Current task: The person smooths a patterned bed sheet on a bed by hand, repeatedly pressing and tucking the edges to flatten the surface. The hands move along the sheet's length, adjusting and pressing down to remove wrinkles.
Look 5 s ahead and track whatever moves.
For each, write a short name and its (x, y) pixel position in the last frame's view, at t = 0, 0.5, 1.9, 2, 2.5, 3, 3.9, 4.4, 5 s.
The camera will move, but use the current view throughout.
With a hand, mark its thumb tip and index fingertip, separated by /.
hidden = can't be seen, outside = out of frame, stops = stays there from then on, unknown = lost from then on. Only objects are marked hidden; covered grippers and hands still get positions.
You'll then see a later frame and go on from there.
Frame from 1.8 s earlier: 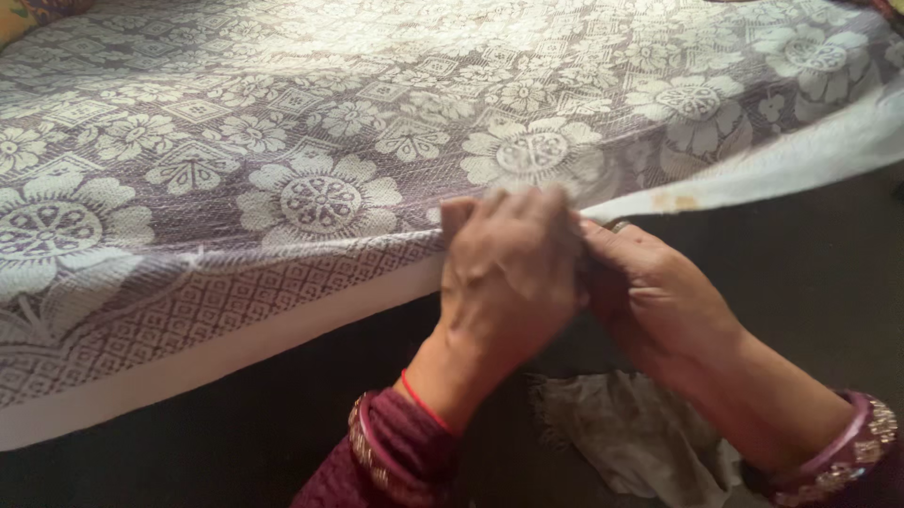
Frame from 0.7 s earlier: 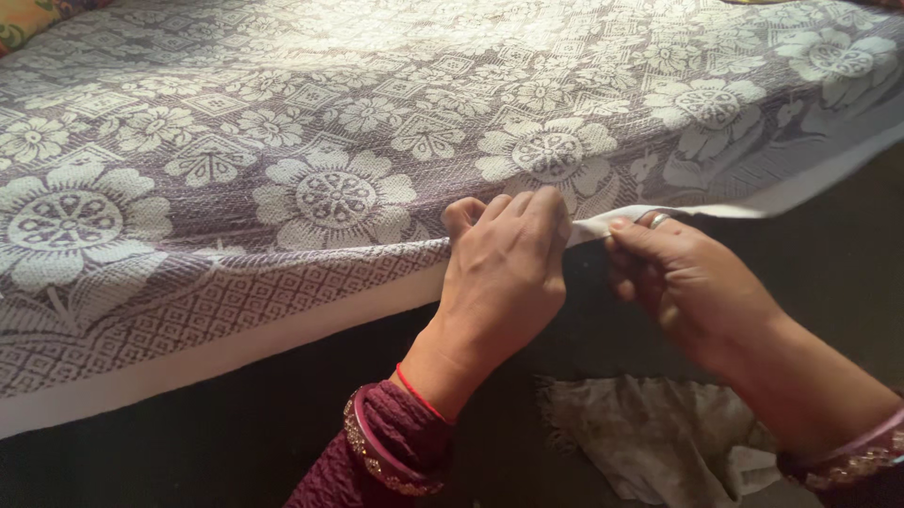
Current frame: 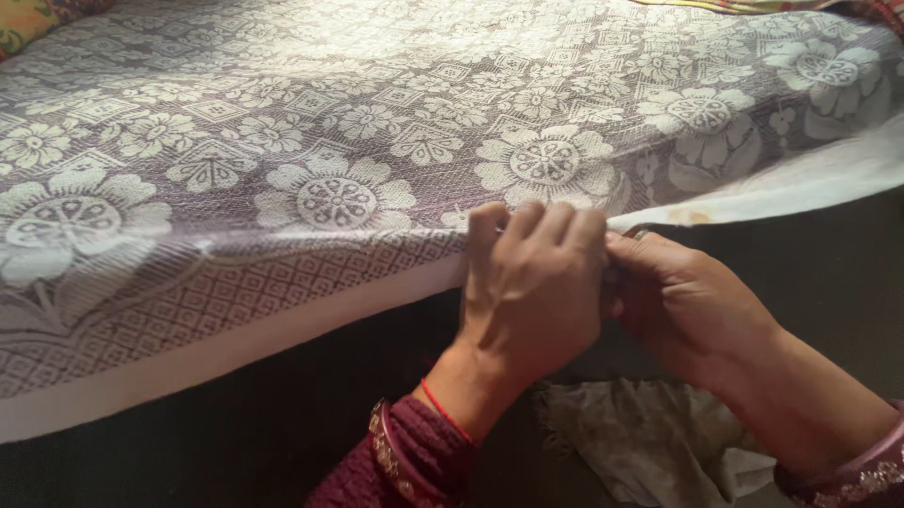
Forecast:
left hand: (604, 255)/(590, 239) (587, 231)/(577, 215) (666, 323)/(684, 221) (640, 295)/(656, 198) (723, 245)/(732, 131) (683, 426)/(669, 375) (546, 311)/(547, 310) (516, 291)/(529, 303) (551, 297)/(551, 300)
right hand: (615, 235)/(608, 255) (613, 241)/(603, 274) (707, 213)/(675, 218) (712, 214)/(677, 231) (683, 255)/(663, 255) (691, 262)/(682, 264) (629, 266)/(621, 270) (555, 281)/(554, 295) (551, 306)/(541, 316)

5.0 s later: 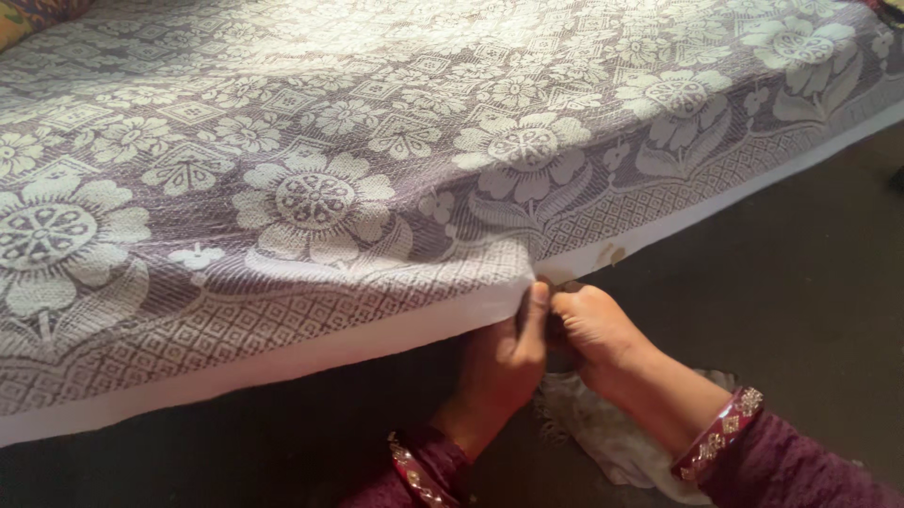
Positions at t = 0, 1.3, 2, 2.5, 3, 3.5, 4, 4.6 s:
left hand: (537, 290)/(537, 293) (532, 271)/(529, 270) (546, 266)/(546, 275) (556, 269)/(559, 275) (545, 269)/(550, 273) (566, 269)/(567, 283) (560, 249)/(569, 267) (576, 265)/(586, 275)
right hand: (538, 300)/(528, 310) (554, 264)/(548, 283) (566, 265)/(551, 290) (568, 256)/(554, 278) (565, 262)/(558, 282) (570, 272)/(552, 280) (578, 258)/(559, 268) (583, 254)/(568, 261)

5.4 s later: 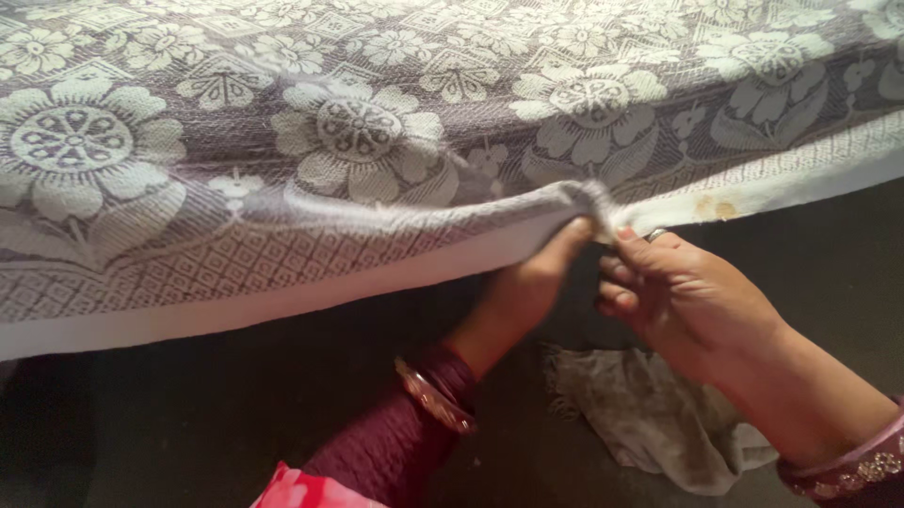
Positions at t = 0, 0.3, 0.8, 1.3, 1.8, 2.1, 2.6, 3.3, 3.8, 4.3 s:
purple and white floral bed sheet: (477, 110) (461, 107) (461, 107) (436, 124) (438, 119) (423, 115) (419, 115) (422, 119) (429, 117) (444, 122)
left hand: (584, 230)/(595, 237) (600, 309)/(604, 336) (441, 18)/(397, 15) (488, 219)/(478, 150) outside (402, 99)/(347, 48) (479, 155)/(459, 115) (367, 92)/(328, 47) (411, 136)/(380, 82) (464, 46)/(417, 39)
right hand: (631, 234)/(624, 245) (603, 322)/(602, 345) (621, 22)/outside (495, 240)/(499, 181) (633, 111)/(683, 54) (462, 116)/(466, 89) (491, 134)/(487, 119) (389, 117)/(403, 68) (426, 122)/(447, 143) (599, 97)/(582, 81)

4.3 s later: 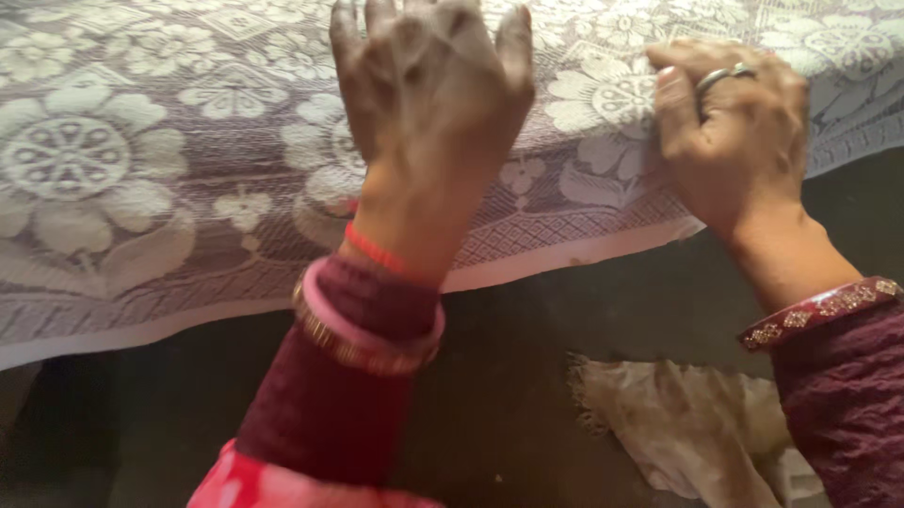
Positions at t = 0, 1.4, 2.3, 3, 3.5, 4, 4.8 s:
purple and white floral bed sheet: (494, 110) (538, 119) (535, 105) (519, 105) (508, 104) (520, 101) (519, 94)
left hand: (518, 21)/(461, 16) (707, 48)/(647, 51) (702, 125)/(685, 94) (605, 87)/(560, 68) (536, 70)/(513, 75) (468, 58)/(399, 16) (434, 20)/(404, 55)
right hand: (674, 77)/(650, 58) (770, 111)/(765, 74) (745, 106)/(769, 50) (622, 112)/(619, 69) (613, 132)/(629, 86) (608, 72)/(604, 58) (611, 98)/(610, 61)

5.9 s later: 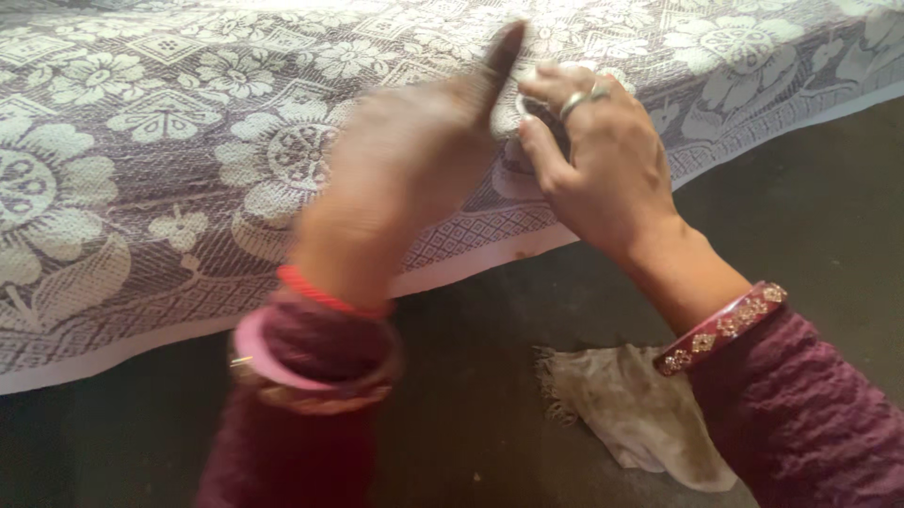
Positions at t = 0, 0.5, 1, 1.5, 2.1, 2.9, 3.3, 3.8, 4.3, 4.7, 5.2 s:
purple and white floral bed sheet: (431, 116) (461, 104) (438, 105) (438, 106) (442, 109) (440, 104) (428, 101) (423, 109) (417, 105) (415, 110) (432, 114)
left hand: (486, 89)/(479, 57) (335, 76)/(283, 60) (394, 76)/(348, 49) (492, 128)/(477, 87) (485, 161)/(457, 98) (404, 95)/(331, 54) (546, 160)/(488, 86) (298, 76)/(230, 29) (555, 139)/(493, 77) (437, 93)/(422, 113) (320, 107)/(262, 77)
right hand: (527, 121)/(528, 75) (375, 171)/(385, 113) (402, 215)/(403, 125) (429, 229)/(414, 145) (425, 221)/(429, 131) (563, 120)/(553, 76) (551, 129)/(541, 85) (543, 149)/(541, 97) (555, 148)/(548, 91) (549, 158)/(548, 97) (556, 159)/(553, 98)

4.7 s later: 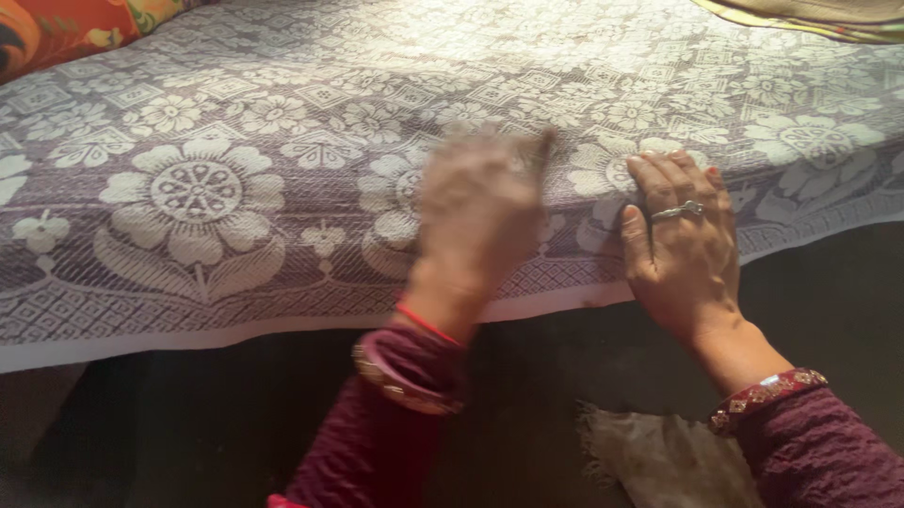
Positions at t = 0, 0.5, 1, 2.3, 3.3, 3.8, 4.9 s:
purple and white floral bed sheet: (520, 158) (533, 162) (527, 165) (505, 157) (506, 146) (522, 154) (521, 154)
left hand: (542, 148)/(523, 161) (446, 148)/(404, 121) (541, 161)/(506, 117) (567, 154)/(524, 128) (561, 160)/(528, 121) (430, 67)/(410, 78) (585, 147)/(554, 116)
right hand: (628, 210)/(635, 160) (635, 212)/(639, 161) (635, 212)/(638, 160) (575, 193)/(576, 160) (565, 229)/(574, 165) (662, 201)/(653, 161) (658, 177)/(674, 130)

